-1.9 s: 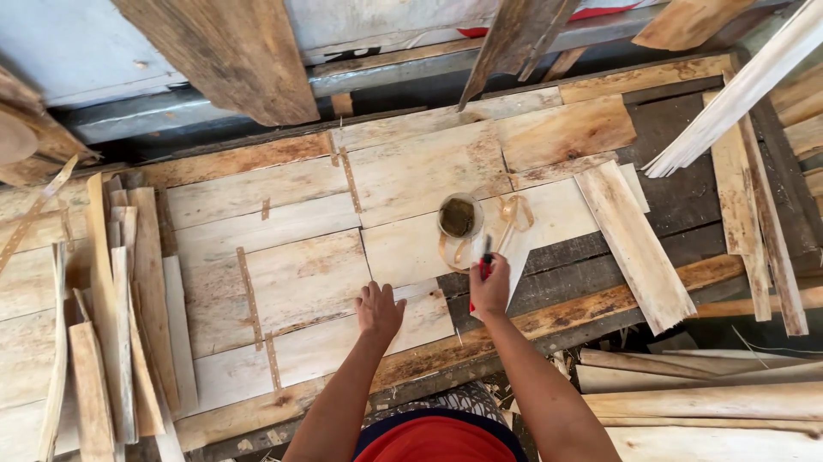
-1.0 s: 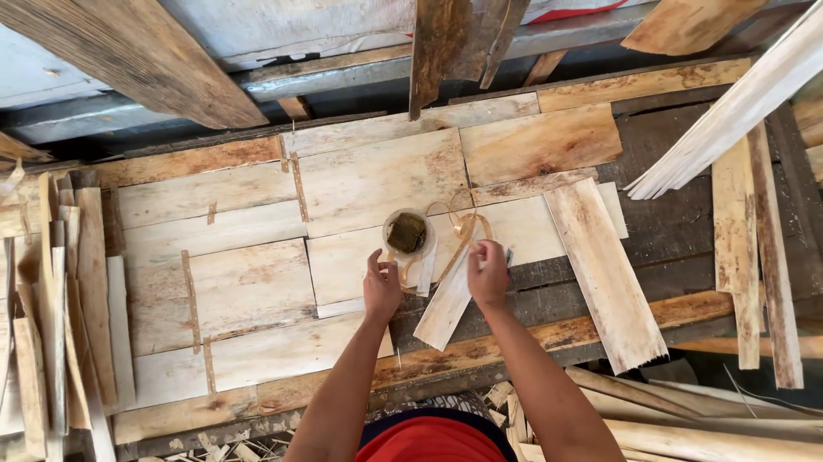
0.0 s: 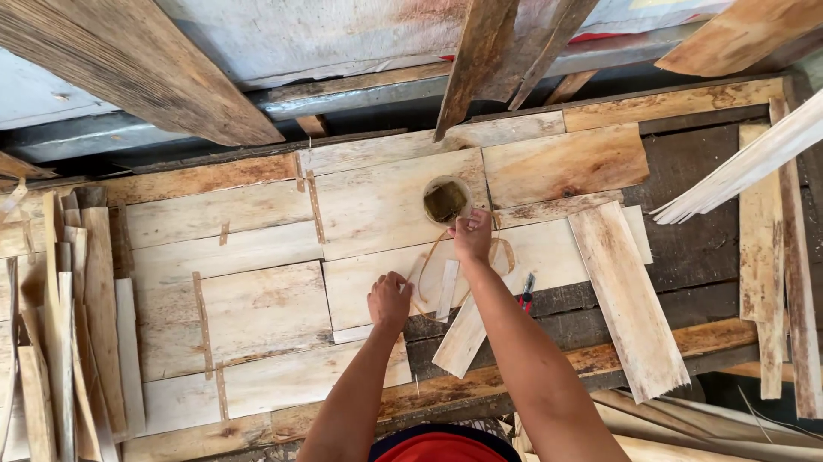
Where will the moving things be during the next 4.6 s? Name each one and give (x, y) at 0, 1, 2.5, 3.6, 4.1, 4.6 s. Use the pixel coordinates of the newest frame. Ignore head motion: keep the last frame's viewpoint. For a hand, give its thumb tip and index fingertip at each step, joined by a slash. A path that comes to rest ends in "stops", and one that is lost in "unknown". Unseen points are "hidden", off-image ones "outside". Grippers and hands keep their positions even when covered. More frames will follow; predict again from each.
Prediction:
plastic cup with sponge: (446, 201) (449, 207) (449, 207) (449, 207) (457, 224) (455, 224)
long curled brown paper tape: (460, 263) (460, 263) (460, 267) (462, 280) (487, 274) (487, 274)
left hand: (410, 284)/(402, 285) (422, 304)/(425, 300) (447, 297)/(448, 300) (445, 244)/(451, 250) (449, 244)/(450, 260) (449, 244)/(448, 265)
right hand: (459, 216)/(469, 211) (458, 265)/(462, 256) (466, 256)/(464, 254) (455, 238)/(455, 222) (472, 236)/(482, 213) (442, 240)/(479, 214)

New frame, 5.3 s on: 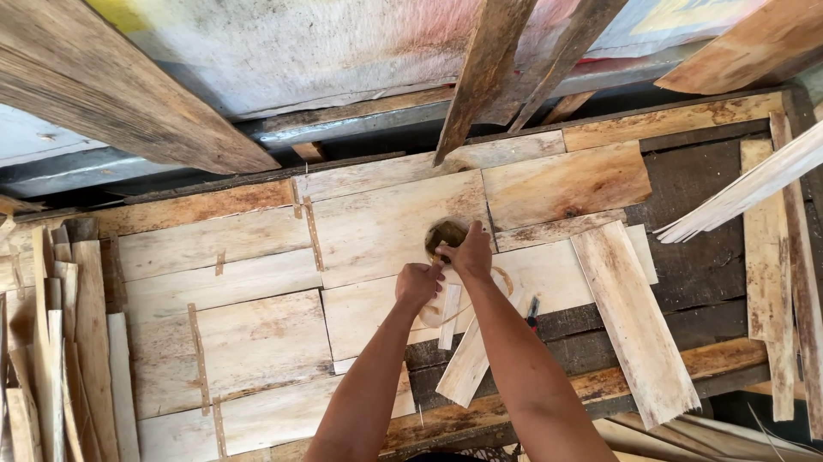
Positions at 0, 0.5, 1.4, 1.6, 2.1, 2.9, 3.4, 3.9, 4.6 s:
short brown paper tape strip: (438, 259) (434, 262) (439, 244) (439, 242) (436, 272) (410, 302) (387, 312) (369, 311) (357, 303)
left hand: (443, 261)/(442, 284) (438, 266)/(439, 288) (438, 246)/(440, 267) (440, 250)/(440, 270) (434, 290)/(437, 311) (410, 322)/(416, 341) (385, 335)/(387, 342) (366, 338)/(369, 345) (361, 326)/(367, 330)
right hand: (436, 250)/(471, 227) (435, 242)/(471, 221) (433, 249)/(477, 212) (433, 247)/(476, 219) (446, 230)/(472, 225) (417, 278)/(421, 273) (392, 287)/(398, 283) (370, 287)/(374, 286) (352, 275)/(358, 273)

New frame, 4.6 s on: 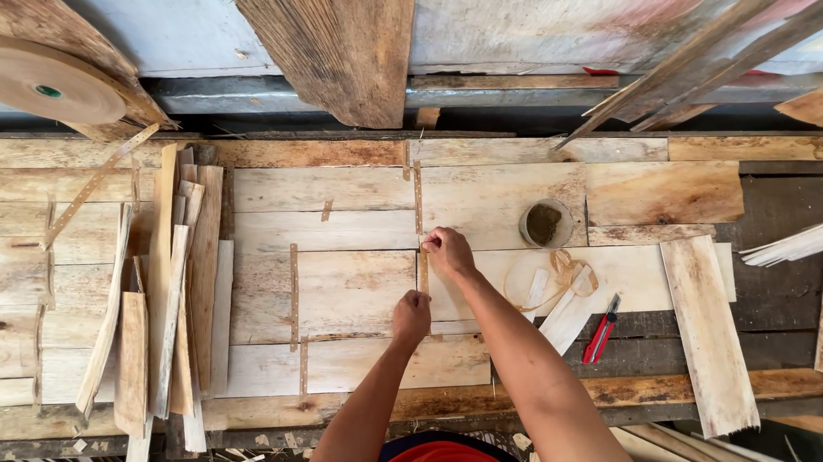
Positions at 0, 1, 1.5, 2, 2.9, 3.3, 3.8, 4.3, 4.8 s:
left hand: (423, 295)/(427, 300) (422, 292)/(424, 299) (422, 292)/(423, 299) (422, 293)/(424, 299) (424, 294)/(424, 301) (425, 293)/(426, 301) (425, 293)/(426, 300) (426, 290)/(425, 300) (439, 286)/(436, 290)

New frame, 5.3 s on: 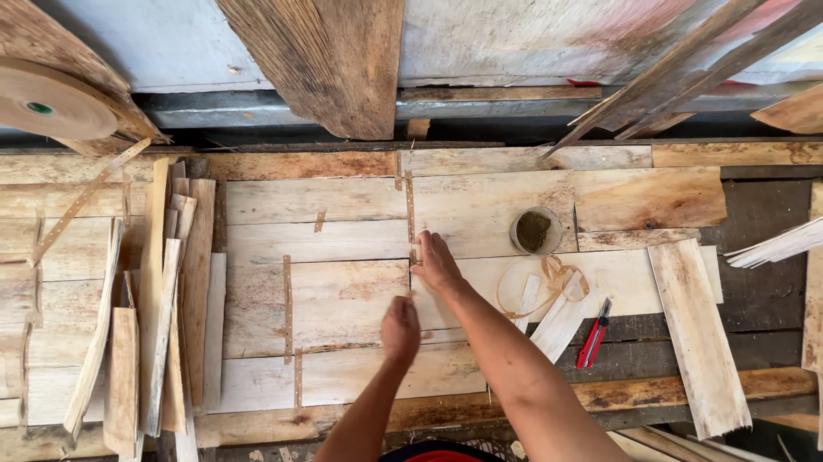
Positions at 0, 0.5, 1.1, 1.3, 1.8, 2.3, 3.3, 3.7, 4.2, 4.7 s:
short brown paper tape strip: (406, 290) (401, 272) stops
left hand: (411, 302)/(413, 309) (396, 282)/(392, 264) (394, 282)/(395, 269) (394, 281)/(394, 266) (396, 280)/(396, 264) (397, 282)/(397, 268) (395, 281)/(396, 269) (396, 282)/(396, 270) (397, 282)/(397, 269) (396, 283)/(398, 280)
right hand: (411, 269)/(419, 242) (419, 252)/(426, 240) (411, 256)/(431, 239) (414, 246)/(431, 238) (422, 241)/(425, 242) (413, 247)/(416, 248) (410, 255)/(432, 258) (409, 256)/(431, 259) (410, 267)/(435, 257) (415, 267)/(435, 252)

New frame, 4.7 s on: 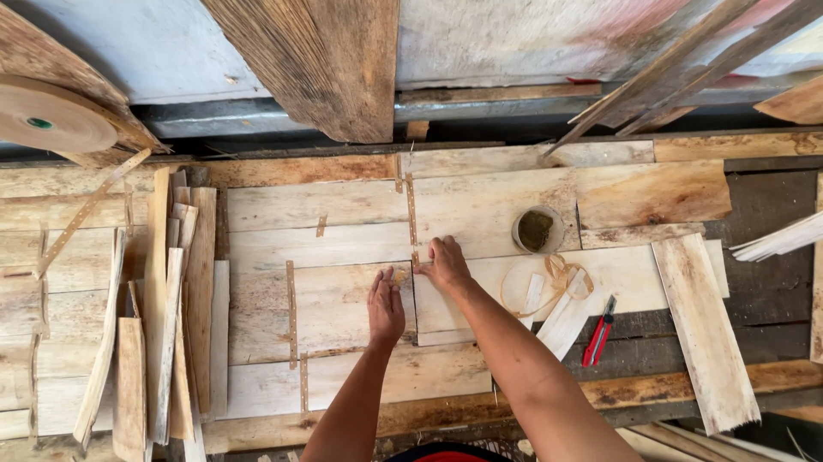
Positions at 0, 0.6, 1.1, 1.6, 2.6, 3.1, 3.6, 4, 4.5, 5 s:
red utility knife: (599, 335) (599, 335) (599, 335) (599, 335) (599, 335) (599, 335) (606, 328) (604, 328) (493, 312) (445, 306)
short brown paper tape strip: (399, 275) (396, 277) (397, 277) (397, 280) (416, 298) (434, 306) (536, 320) (534, 312) (441, 293) (410, 315)
left hand: (394, 288)/(396, 285) (393, 288)/(392, 275) (392, 288)/(392, 275) (395, 293)/(397, 293) (415, 310)/(412, 295) (430, 313)/(430, 313) (530, 320)/(525, 319) (529, 319)/(524, 319) (444, 305)/(440, 303) (406, 300)/(397, 276)
right hand: (413, 272)/(433, 255) (410, 261)/(431, 261) (413, 257)/(432, 260) (427, 281)/(424, 269) (440, 308)/(443, 308) (481, 314)/(481, 309) (585, 327)/(603, 322) (592, 330)/(616, 315) (489, 322)/(494, 291) (447, 316)/(448, 288)

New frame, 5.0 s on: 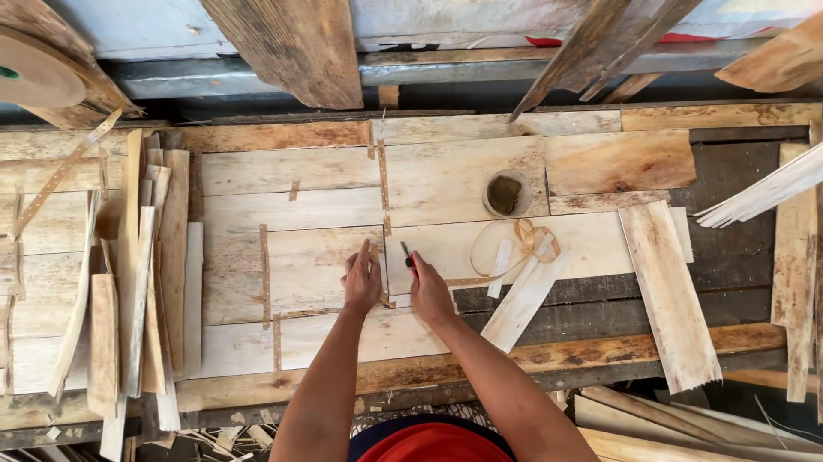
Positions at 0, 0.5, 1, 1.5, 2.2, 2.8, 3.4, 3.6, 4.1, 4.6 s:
short brown paper tape strip: (381, 280) (379, 279) (382, 277) (382, 279) (395, 269) (397, 261) (398, 259) (398, 259) (396, 261) (374, 262)
left hand: (376, 265)/(368, 241) (377, 263)/(368, 241) (378, 263)/(369, 241) (379, 267)/(376, 243) (382, 278)/(383, 267) (386, 271)/(386, 263) (385, 269)/(383, 261) (384, 268)/(383, 261) (382, 268)/(382, 261) (369, 250)/(368, 251)
right hand: (414, 277)/(416, 250) (408, 277)/(410, 250) (410, 277)/(409, 250) (413, 275)/(411, 249) (425, 270)/(427, 250) (400, 233)/(401, 224) (379, 224)/(395, 223) (379, 224)/(395, 223) (380, 229)/(396, 221) (389, 237)/(395, 235)

